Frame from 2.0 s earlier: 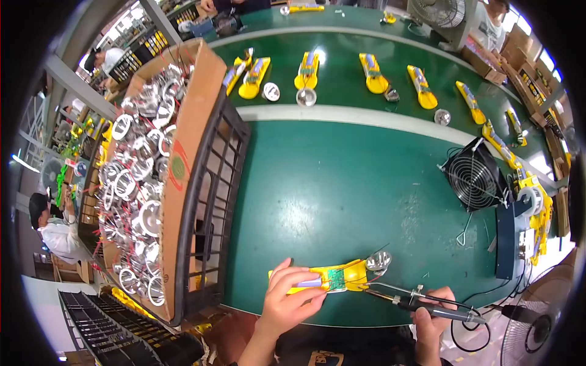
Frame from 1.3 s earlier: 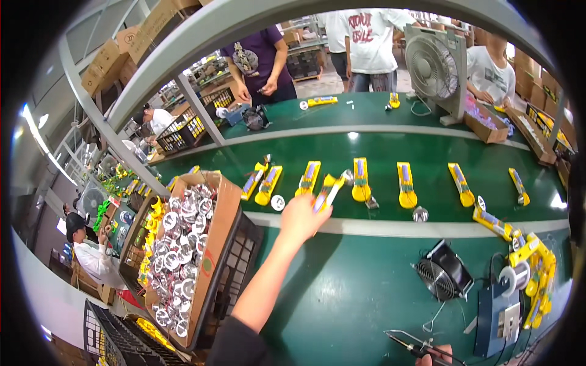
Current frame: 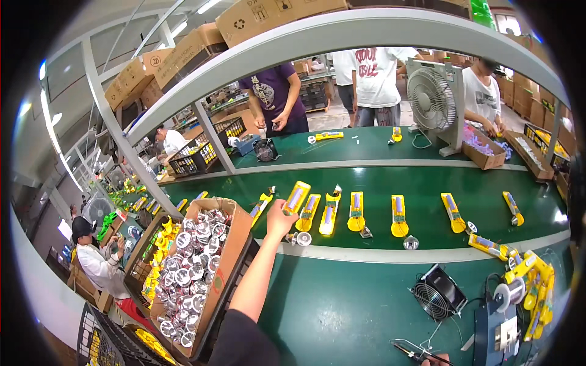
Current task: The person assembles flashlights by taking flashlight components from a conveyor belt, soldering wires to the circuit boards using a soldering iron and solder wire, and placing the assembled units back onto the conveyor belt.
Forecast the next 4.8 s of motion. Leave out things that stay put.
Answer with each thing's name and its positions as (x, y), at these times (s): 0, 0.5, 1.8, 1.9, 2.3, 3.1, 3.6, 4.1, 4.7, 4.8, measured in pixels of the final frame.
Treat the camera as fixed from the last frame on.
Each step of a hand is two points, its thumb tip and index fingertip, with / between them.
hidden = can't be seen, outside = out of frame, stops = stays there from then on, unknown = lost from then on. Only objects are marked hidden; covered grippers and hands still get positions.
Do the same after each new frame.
yellow flashlight assembly with reflector: (295, 199) (322, 357) (313, 360) (314, 361) (316, 362) (315, 363) outside stops
soldering iron with solder feed tube: (425, 356) outside outside outside outside (445, 363) (429, 332) (427, 331) (430, 333) (438, 334)
left hand: (296, 214)/(286, 204) (309, 348)/(328, 347) outside/(303, 356) outside/(303, 362) outside outside/(314, 358) outside stops
right hand: (424, 359)/(429, 355) outside outside outside outside (445, 359)/(451, 357) (425, 326)/(431, 326) (424, 327)/(430, 327) (428, 327)/(434, 327) (439, 329)/(444, 329)

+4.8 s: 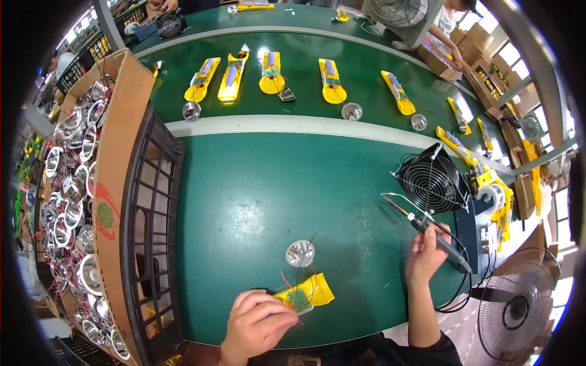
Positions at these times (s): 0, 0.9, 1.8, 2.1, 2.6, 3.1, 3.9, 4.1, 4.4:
soldering iron with solder feed tube: (429, 231) (385, 317) (377, 314) (378, 314) (378, 314) (398, 306) (401, 310) (397, 309) (380, 312)
right hand: (431, 226)/(435, 226) (383, 322)/(394, 309) (371, 322)/(386, 307) (372, 321)/(387, 306) (371, 322)/(386, 306) (402, 311)/(410, 300) (406, 315)/(411, 301) (396, 313)/(404, 300) (373, 321)/(386, 304)

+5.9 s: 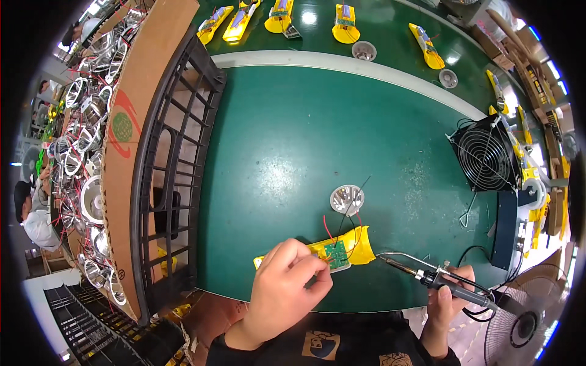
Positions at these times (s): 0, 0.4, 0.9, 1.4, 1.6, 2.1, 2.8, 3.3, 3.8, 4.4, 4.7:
yellow flashlight assembly with reflector: (320, 254) (323, 253) (315, 255) (315, 255) (317, 256) (321, 257) (322, 257) (321, 257) (321, 254) (324, 243) (365, 46)
soldering iron with solder feed tube: (440, 281) (453, 284) (458, 285) (444, 285) (431, 286) (423, 282) (421, 281) (439, 277) (452, 280) (447, 269) (447, 271)
left hand: (321, 269)/(318, 267) (321, 268)/(322, 265) (263, 305)/(264, 290) (309, 300)/(312, 295) (317, 290)/(314, 287) (318, 277)/(316, 275) (318, 278)/(314, 276) (318, 277)/(316, 273) (312, 274)/(311, 272) (313, 270)/(306, 241) (365, 69)/(339, 55)
right hand: (443, 288)/(450, 277) (457, 286)/(460, 280) (460, 287)/(464, 281) (450, 287)/(457, 279) (435, 293)/(443, 277) (421, 288)/(435, 273) (417, 287)/(431, 273) (444, 284)/(451, 270) (458, 282)/(458, 274) (446, 271)/(449, 267) (442, 272)/(445, 267)

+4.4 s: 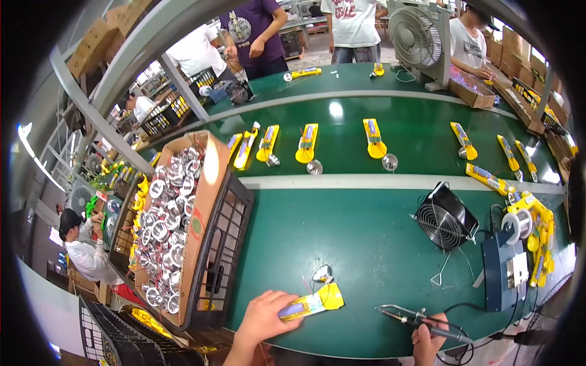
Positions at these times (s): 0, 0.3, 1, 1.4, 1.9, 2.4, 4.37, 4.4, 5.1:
yellow flashlight assembly with reflector: (311, 303) (330, 171) (313, 137) stops
yellow flashlight assembly with reflector: (267, 143) (267, 143) (267, 136) (263, 140) (302, 138) (322, 293) (305, 294) stops
soldering iron with solder feed tube: (425, 323) (425, 325) hidden hidden (426, 313) (445, 316) (438, 330) (439, 331) (421, 320)
left hand: (301, 318)/(297, 299) (329, 188)/(316, 180) (277, 133)/(262, 128) (269, 149)/(256, 148) (300, 159)/(287, 148) (310, 277)/(330, 274) (427, 334)/(435, 329) (431, 335)/(439, 330) (414, 327)/(421, 324)
right hand: (422, 324)/(429, 322) (418, 326)/(423, 321) (421, 325)/(424, 321) (423, 325)/(426, 321) (432, 315)/(434, 312) (447, 314)/(447, 312) (428, 331)/(444, 324) (429, 333)/(447, 323) (522, 241)/(508, 213)

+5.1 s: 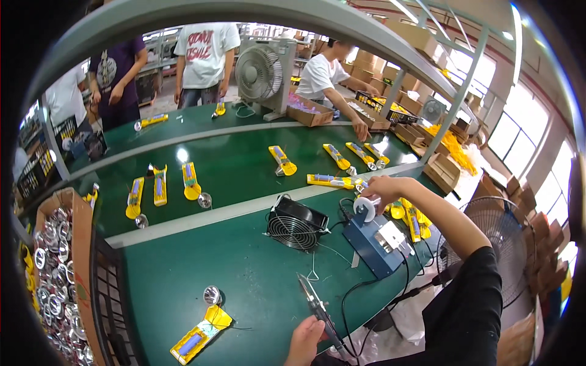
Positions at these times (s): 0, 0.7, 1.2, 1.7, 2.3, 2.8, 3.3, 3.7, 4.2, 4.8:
soldering iron with solder feed tube: (321, 314) (329, 318) (326, 319) (322, 313) (318, 320) (322, 322) (323, 326) (324, 327) (323, 328) (298, 306)
left hand: (319, 322)/(324, 317) (332, 327)/(337, 322) (330, 327)/(334, 322) (329, 324)/(329, 312) (324, 324)/(330, 316) (322, 328)/(332, 329) (320, 332)/(329, 329) (324, 333)/(334, 332) (324, 333)/(332, 328) (312, 330)/(308, 313)
right hand: (383, 214)/(360, 200) (386, 214)/(366, 202) (388, 213)/(365, 199) (361, 336)/(362, 323) outside (332, 327)/(330, 315) (328, 329)/(331, 312) (328, 334)/(331, 321) (326, 335)/(328, 319) (307, 313)/(309, 302)

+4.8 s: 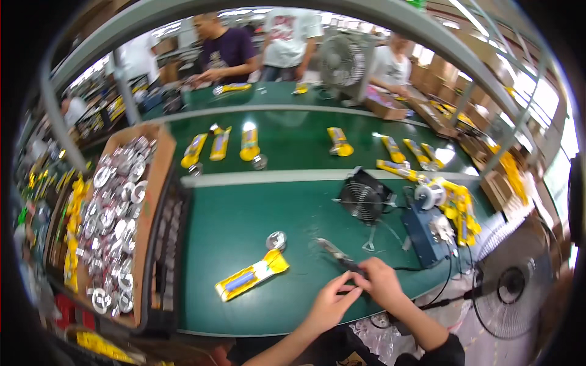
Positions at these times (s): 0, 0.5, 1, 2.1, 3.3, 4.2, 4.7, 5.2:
soldering iron with solder feed tube: (352, 266) (291, 215) (309, 217) stops
bunch of yellow flashlight housings: hidden (466, 214) (466, 214) (466, 214) (476, 221) (478, 222) (485, 214) (478, 216)
yellow flashlight housing: hidden (441, 184) (441, 184) (441, 184) (440, 182) (427, 172) (437, 167) (435, 198)
left hand: (359, 291)/(358, 276) (247, 287)/(227, 259) (220, 268)/(202, 257) (223, 275)/(209, 258) (437, 193)/(431, 185) (433, 175)/(423, 176) (444, 166)/(435, 171) (444, 200)/(430, 200)
right hand: (356, 277)/(361, 267) (297, 224)/(299, 219) (376, 306)/(382, 299) (429, 300)/(430, 301) (465, 231)/(474, 224) (467, 231)/(479, 223) (475, 224)/(485, 213) (462, 230)/(472, 222)

